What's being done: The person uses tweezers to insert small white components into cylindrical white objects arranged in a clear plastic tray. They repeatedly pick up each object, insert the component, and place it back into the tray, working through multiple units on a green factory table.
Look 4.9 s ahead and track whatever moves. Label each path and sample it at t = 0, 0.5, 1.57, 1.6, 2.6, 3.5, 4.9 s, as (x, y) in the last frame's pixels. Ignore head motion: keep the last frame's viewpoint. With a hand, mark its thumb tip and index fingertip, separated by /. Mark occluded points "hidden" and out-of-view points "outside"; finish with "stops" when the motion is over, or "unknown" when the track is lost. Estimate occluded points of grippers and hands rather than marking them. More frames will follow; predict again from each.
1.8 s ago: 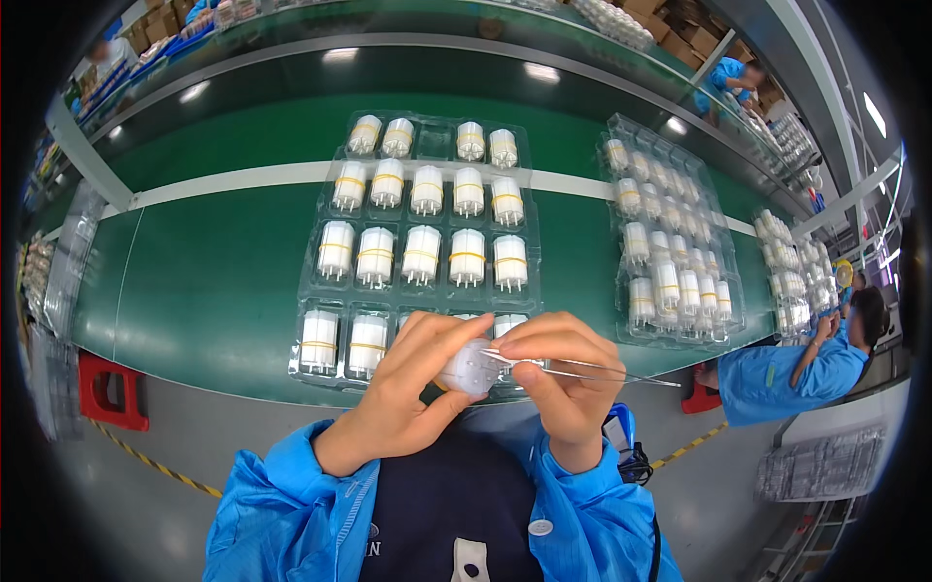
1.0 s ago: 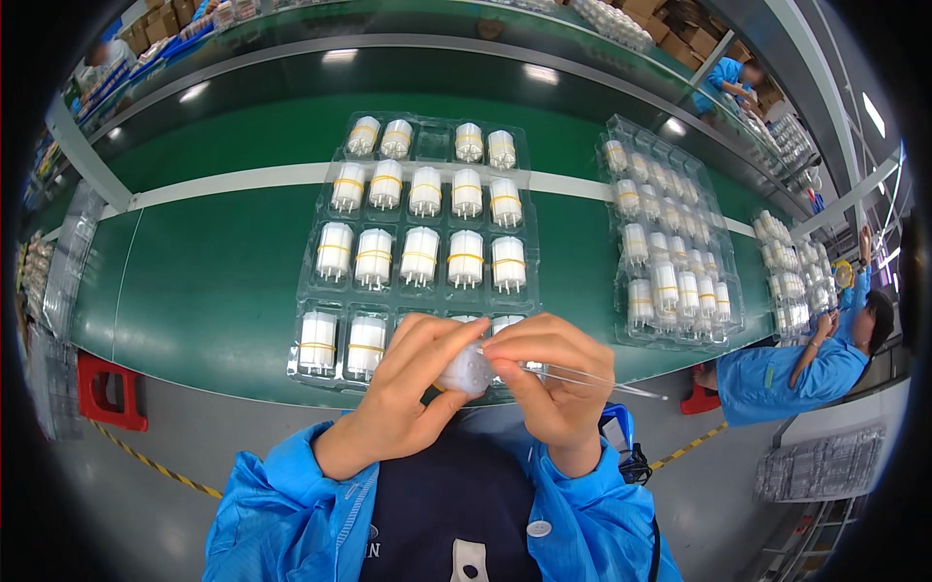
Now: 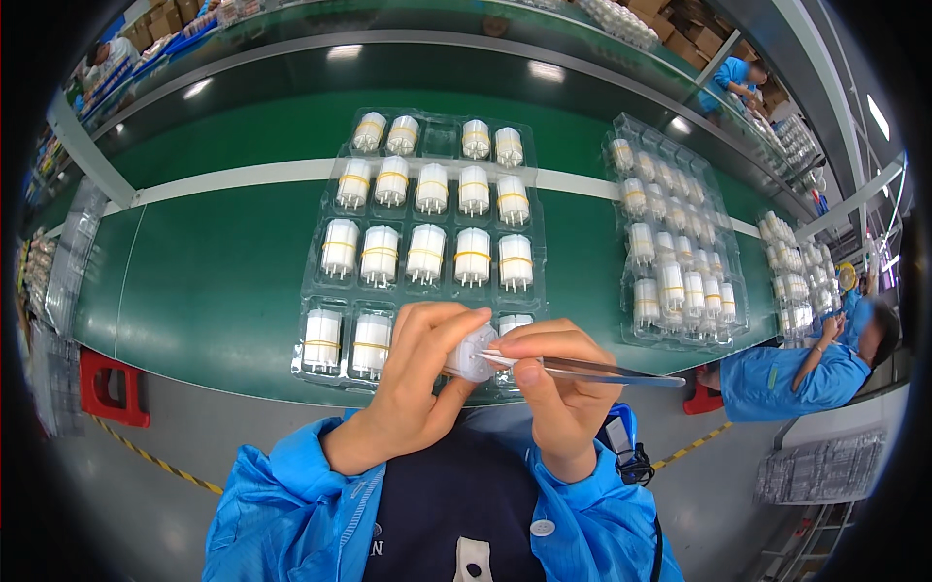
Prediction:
right hand: (509, 366)/(508, 344) (507, 365)/(506, 351) (512, 361)/(513, 344) (513, 360)/(515, 345) (528, 368)/(530, 343) (511, 361)/(513, 349) (521, 357)/(524, 342)

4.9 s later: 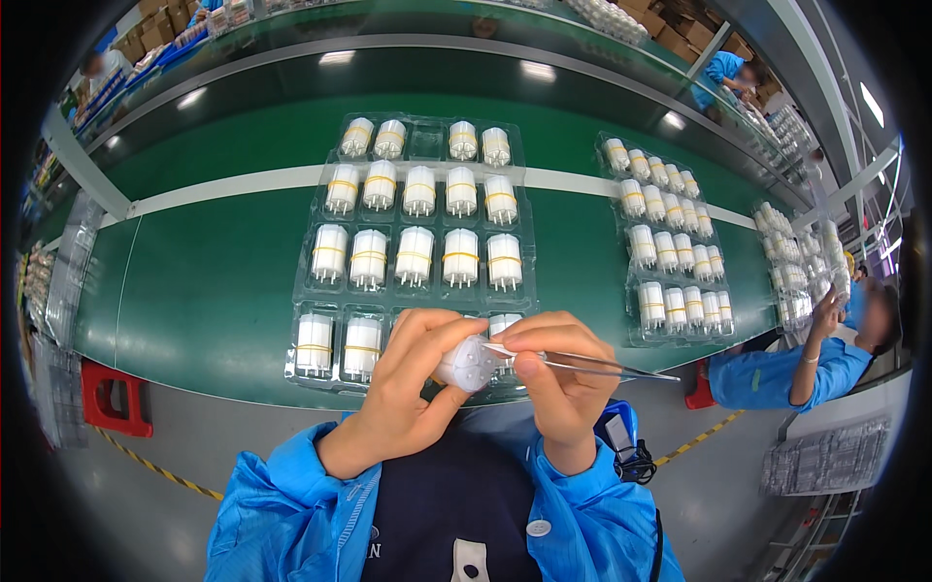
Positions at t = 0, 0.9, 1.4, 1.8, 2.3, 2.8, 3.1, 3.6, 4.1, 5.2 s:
metal tweezers with white tips: (580, 364) (565, 378) (611, 334) (596, 329) (573, 330) (572, 326) (573, 324) (596, 322) (597, 414) (580, 385)
white cylinder with yellow band: (465, 364) (462, 359) (450, 362) (405, 148) (419, 149) (421, 146) (423, 144) stops
white cylinder with yellow band: (463, 140) (463, 140) (463, 140) (463, 140) (463, 140) (469, 136) (466, 123) (377, 317) (469, 377) (462, 372)
left hand: (469, 378)/(479, 324) (471, 377)/(482, 323) (468, 395)/(474, 327) (423, 166)/(411, 141) (434, 136)/(417, 130) (457, 150)/(454, 128) (451, 134)/(446, 108) (379, 344)/(365, 255) (478, 389)/(481, 327) (473, 383)/(485, 325)
right hand: (507, 356)/(509, 342) (495, 354)/(497, 343) (577, 322)/(574, 308) (555, 315)/(555, 309) (531, 318)/(533, 312) (532, 313)/(532, 306) (535, 312)/(534, 304) (566, 307)/(561, 298) (522, 408)/(525, 380) (499, 381)/(499, 366)

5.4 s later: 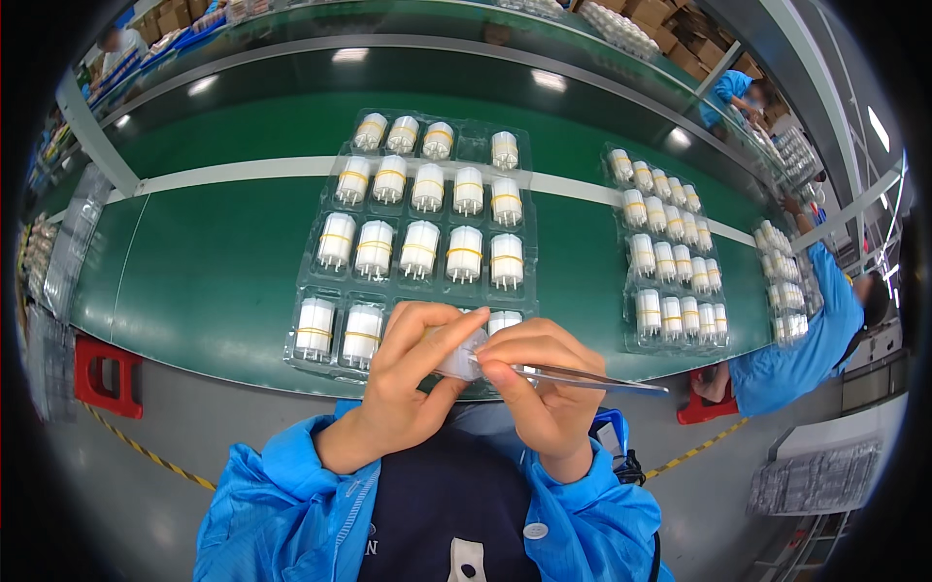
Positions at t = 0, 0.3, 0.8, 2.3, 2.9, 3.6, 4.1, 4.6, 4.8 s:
left hand: (462, 373)/(486, 314) (464, 394)/(492, 323) (473, 395)/(489, 327) (468, 371)/(484, 320) (467, 370)/(487, 322) (464, 379)/(489, 322) stops
right hand: (489, 369)/(490, 355) (505, 373)/(506, 356) (504, 368)/(506, 355) (506, 356)/(503, 344) (515, 355)/(511, 350) (512, 358)/(513, 345) (509, 353)/(509, 342) stops

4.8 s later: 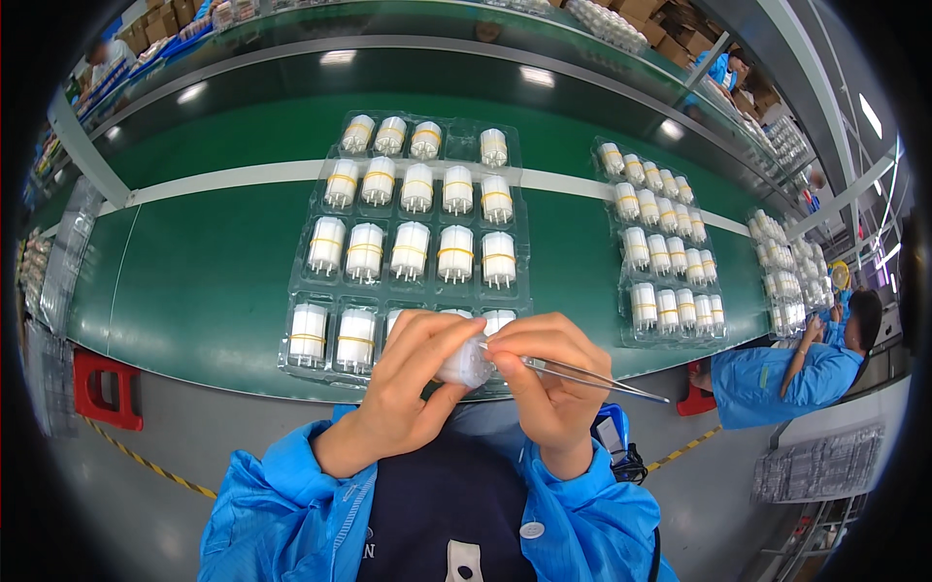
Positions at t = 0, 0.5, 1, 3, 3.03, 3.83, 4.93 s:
left hand: (459, 379)/(485, 324) (464, 378)/(486, 324) (477, 384)/(470, 314) (460, 385)/(483, 323) (460, 384)/(483, 322) (467, 368)/(461, 303) (456, 369)/(478, 318)
right hand: (500, 354)/(500, 345) (499, 354)/(499, 343) (511, 364)/(513, 340) (499, 362)/(502, 347) (499, 362)/(501, 347) (501, 381)/(501, 362) (517, 354)/(506, 349)

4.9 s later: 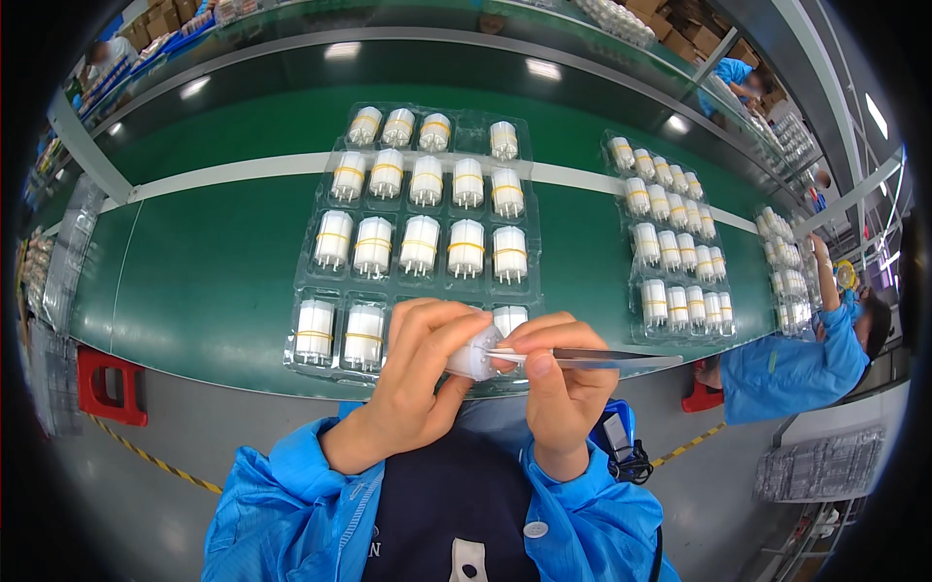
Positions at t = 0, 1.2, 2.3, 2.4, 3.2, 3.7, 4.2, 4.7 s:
metal tweezers with white tips: (582, 359) (591, 365) (583, 380) (577, 383) (582, 369) (579, 367) (579, 366) (587, 370)
left hand: (466, 367)/(490, 316) (465, 377)/(491, 318) (472, 372)/(484, 317) (476, 377)/(481, 319) (469, 364)/(487, 315) (468, 363)/(486, 312) (464, 364)/(489, 316) (475, 384)/(496, 328)
right hand: (530, 353)/(519, 348) (520, 358)/(523, 342) (523, 372)/(527, 341) (515, 373)/(518, 340) (515, 361)/(513, 344) (514, 359)/(513, 348) (502, 358)/(505, 342) (518, 362)/(521, 346)

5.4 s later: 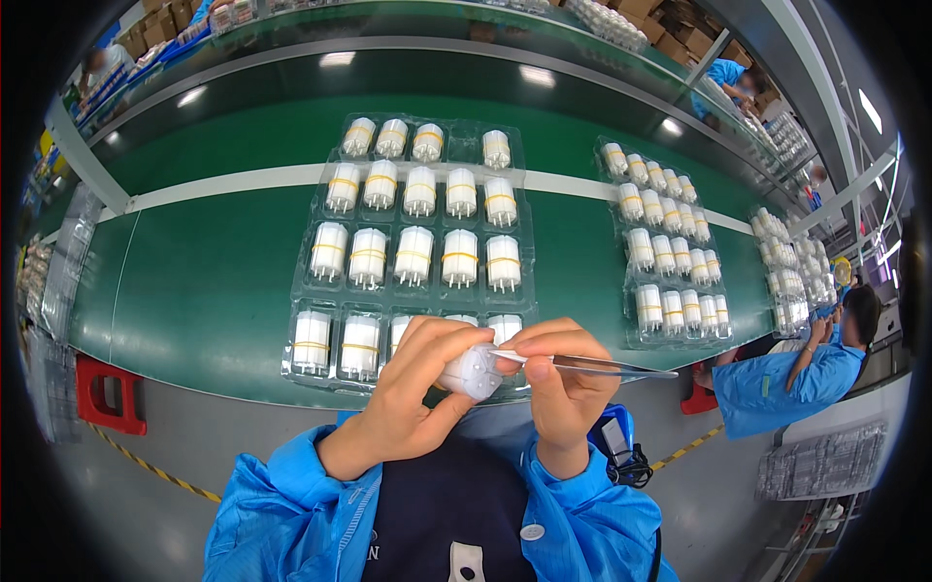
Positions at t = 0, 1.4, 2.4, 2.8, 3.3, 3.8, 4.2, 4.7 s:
metal tweezers with white tips: (584, 365) (592, 329) (604, 326) (615, 386) (587, 392) (583, 387) (577, 386) (572, 375)
white cylinder with yellow band: (470, 370) (445, 150) (467, 145) stops
white cylinder with yellow band: (497, 148) (497, 148) (484, 170) (466, 360) (453, 372) stops
left hand: (468, 389)/(488, 333) (458, 171)/(454, 141) (502, 199)/(498, 147) (477, 393)/(478, 326) (466, 388)/(454, 345) (464, 383)/(457, 352) (461, 382)/(454, 349) (465, 379)/(455, 343)
right hand: (521, 360)/(519, 348) (563, 324)/(561, 310) (576, 324)/(575, 309) (556, 391)/(558, 358) (513, 384)/(512, 367) (514, 387)/(511, 371) (507, 385)/(504, 369) (506, 375)/(502, 364)

